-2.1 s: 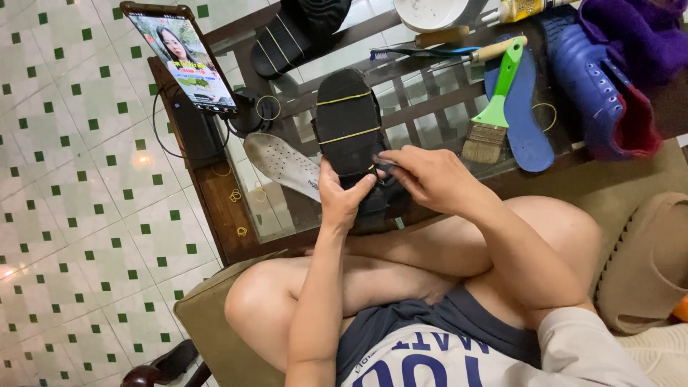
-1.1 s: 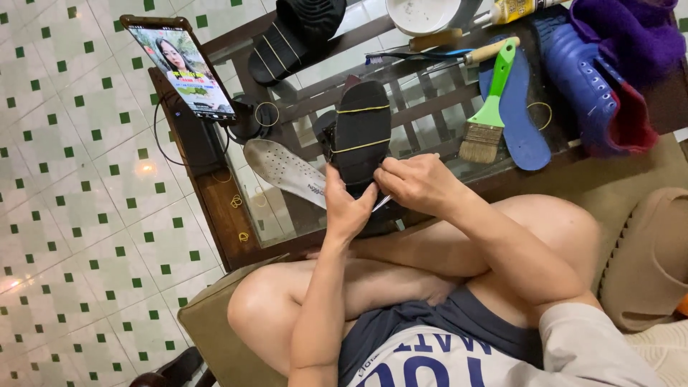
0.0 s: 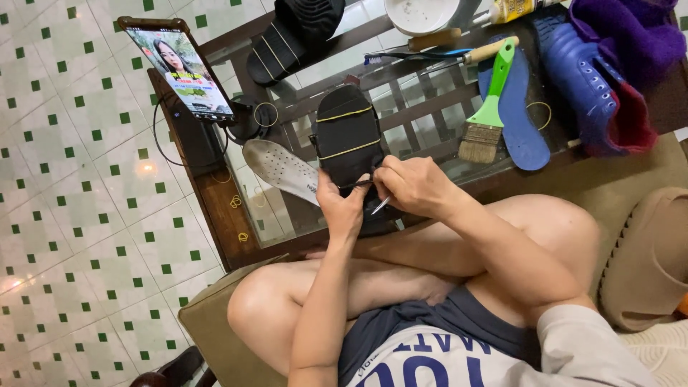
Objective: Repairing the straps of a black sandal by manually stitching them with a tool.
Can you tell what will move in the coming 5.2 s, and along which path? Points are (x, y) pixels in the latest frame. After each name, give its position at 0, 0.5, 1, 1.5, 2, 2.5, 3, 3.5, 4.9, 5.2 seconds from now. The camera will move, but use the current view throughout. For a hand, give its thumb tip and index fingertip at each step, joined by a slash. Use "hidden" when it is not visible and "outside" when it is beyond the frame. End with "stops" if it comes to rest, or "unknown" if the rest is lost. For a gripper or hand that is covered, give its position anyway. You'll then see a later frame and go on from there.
black sandal with yellow rubber bands: (351, 159) (351, 159) (363, 163) (362, 157) (357, 156) (363, 157) (364, 155) (373, 160) (367, 160) (365, 159)
thin metal stitching tool: (382, 204) (379, 176) (382, 184) (386, 194) (389, 203) (390, 202) (387, 201) (391, 209) (394, 178) (395, 176)
left hand: (370, 172)/(347, 157) (365, 169)/(345, 154) (370, 177)/(352, 167) (365, 174)/(348, 158) (364, 174)/(346, 155) (360, 177)/(348, 156) (360, 175)/(346, 149) (371, 178)/(360, 149) (369, 183)/(348, 150) (371, 180)/(350, 148)
right hand: (377, 185)/(379, 181) (382, 172)/(375, 171) (380, 176)/(384, 174) (382, 177)/(379, 173) (388, 183)/(381, 174) (389, 178)/(387, 178) (383, 181)/(382, 179) (388, 189)/(390, 186) (391, 174)/(389, 170) (388, 173)/(390, 169)

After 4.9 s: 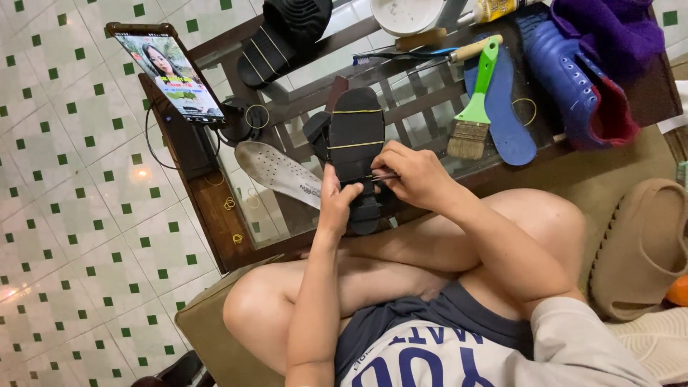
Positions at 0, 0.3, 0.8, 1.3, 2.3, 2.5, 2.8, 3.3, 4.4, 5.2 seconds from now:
thin metal stitching tool: (384, 176) (385, 174) (385, 188) (382, 188) (383, 183) (392, 193) (388, 207) (389, 201) (379, 193) (398, 159)
right hand: (381, 172)/(379, 168) (378, 171)/(380, 167) (374, 185)/(376, 184) (372, 182)/(372, 184) (365, 180)/(363, 181) (370, 178)/(368, 182) (377, 185)/(371, 184) (370, 182)/(369, 179) (378, 175)/(380, 175) (378, 165)/(382, 170)

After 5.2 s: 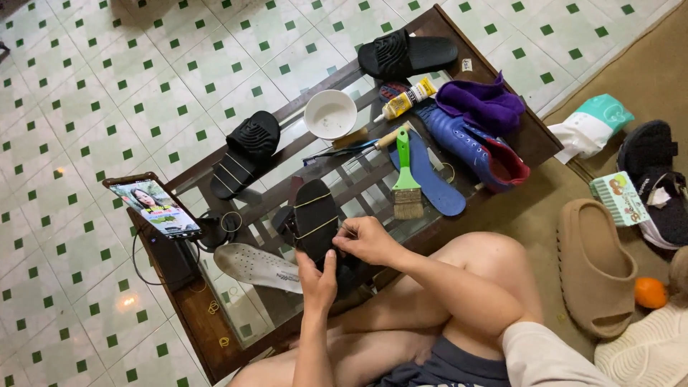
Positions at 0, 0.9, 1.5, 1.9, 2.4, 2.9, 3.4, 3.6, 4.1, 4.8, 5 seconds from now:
black sandal with yellow rubber bands: (319, 231) (318, 238) (315, 239) (314, 239) (315, 237) (320, 232) (324, 236) (321, 235) (309, 238) (301, 245) (306, 245)
thin metal stitching tool: (349, 233) (350, 233) (352, 235) (350, 235) (352, 231) (348, 231) (349, 236) (349, 234) (349, 229) (359, 208) (359, 209)
left hand: (327, 252)/(306, 231) (304, 249)/(300, 228) (323, 252)/(316, 238) (316, 251)/(311, 236) (293, 255)/(321, 233) (322, 252)/(311, 233) (315, 252)/(309, 236) (320, 252)/(317, 237) (312, 248)/(305, 240) (324, 250)/(309, 245) (321, 251)/(311, 243)
right hand: (334, 242)/(339, 246) (334, 242)/(334, 244) (340, 239)/(344, 244) (336, 239)/(340, 247) (337, 233)/(337, 238) (332, 244)/(340, 240) (332, 252)/(340, 242) (332, 248)/(347, 242) (335, 239)/(332, 240) (354, 215)/(347, 212) (354, 213)/(347, 211)

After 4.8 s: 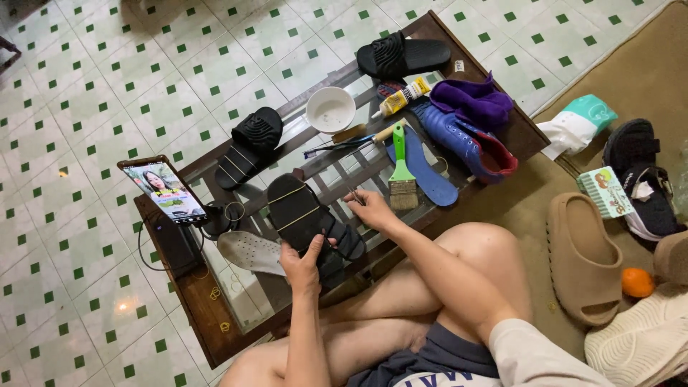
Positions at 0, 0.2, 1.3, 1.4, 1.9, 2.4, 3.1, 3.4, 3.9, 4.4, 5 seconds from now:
black sandal with yellow rubber bands: (302, 227) (306, 228) (312, 214) (314, 210) (343, 204) (367, 187) (366, 204) (356, 206) (312, 221) (316, 215) (315, 207)
black ridged sandal sole piece: (346, 241) (346, 241) (346, 241) (346, 241) (314, 224) (321, 219) (316, 213) (310, 227) (286, 227) (291, 208) hidden
thin metal stitching tool: (357, 197) (357, 198) (344, 229) hidden hidden hidden hidden hidden hidden hidden (354, 176)
left hand: (324, 232)/(310, 228) (321, 233)/(311, 227) (320, 229)/(311, 225) (323, 229)/(315, 223) (328, 232)/(290, 239) (335, 232)/(298, 240) (347, 226)/(301, 232) (326, 228)/(305, 231) (305, 230)/(308, 236) (328, 217)/(316, 212) (325, 210)/(315, 211)
right hand: (352, 203)/(345, 201) (352, 202)/(346, 201) (330, 251)/(329, 221) (328, 263)/(326, 225) (343, 230)/(343, 226) (387, 212)/(351, 201) (376, 229)/(350, 222) (359, 245)/(348, 234) (317, 258)/(334, 239) (323, 241)/(331, 219) (358, 189)/(353, 174)

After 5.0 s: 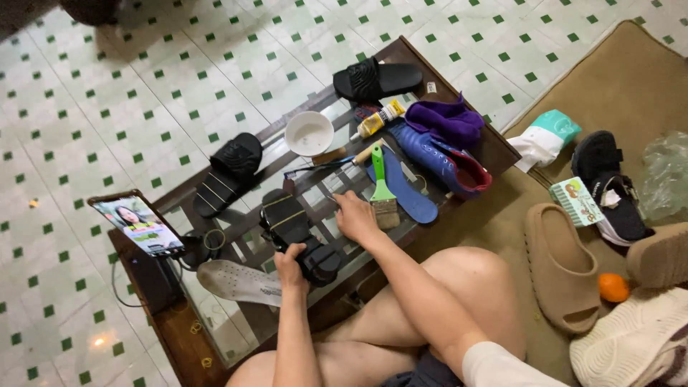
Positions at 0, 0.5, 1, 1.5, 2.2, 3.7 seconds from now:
thin metal stitching tool: (335, 200) (339, 203) (346, 214) stops
left hand: (306, 237)/(297, 238) (306, 250)/(296, 230) (318, 262)/(303, 235) (311, 239)/(293, 240) (282, 255)/(235, 265) (334, 240)/(330, 234)
right hand: (340, 212)/(334, 198) (344, 211)/(342, 199) (294, 247)/(300, 237) (292, 240)/(304, 234) (324, 221)/(311, 234) (297, 254)/(283, 247)

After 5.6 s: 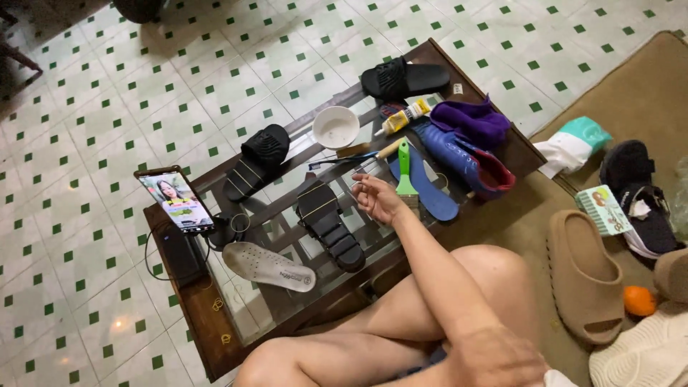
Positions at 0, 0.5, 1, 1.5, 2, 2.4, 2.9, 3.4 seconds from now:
right hand: (364, 181)/(355, 177) (362, 185)/(353, 182) (357, 186)/(350, 184) (349, 192)/(344, 188) (327, 197)/(324, 189) (324, 239)/(326, 241) (356, 295)/(381, 291) (326, 217)/(340, 202)

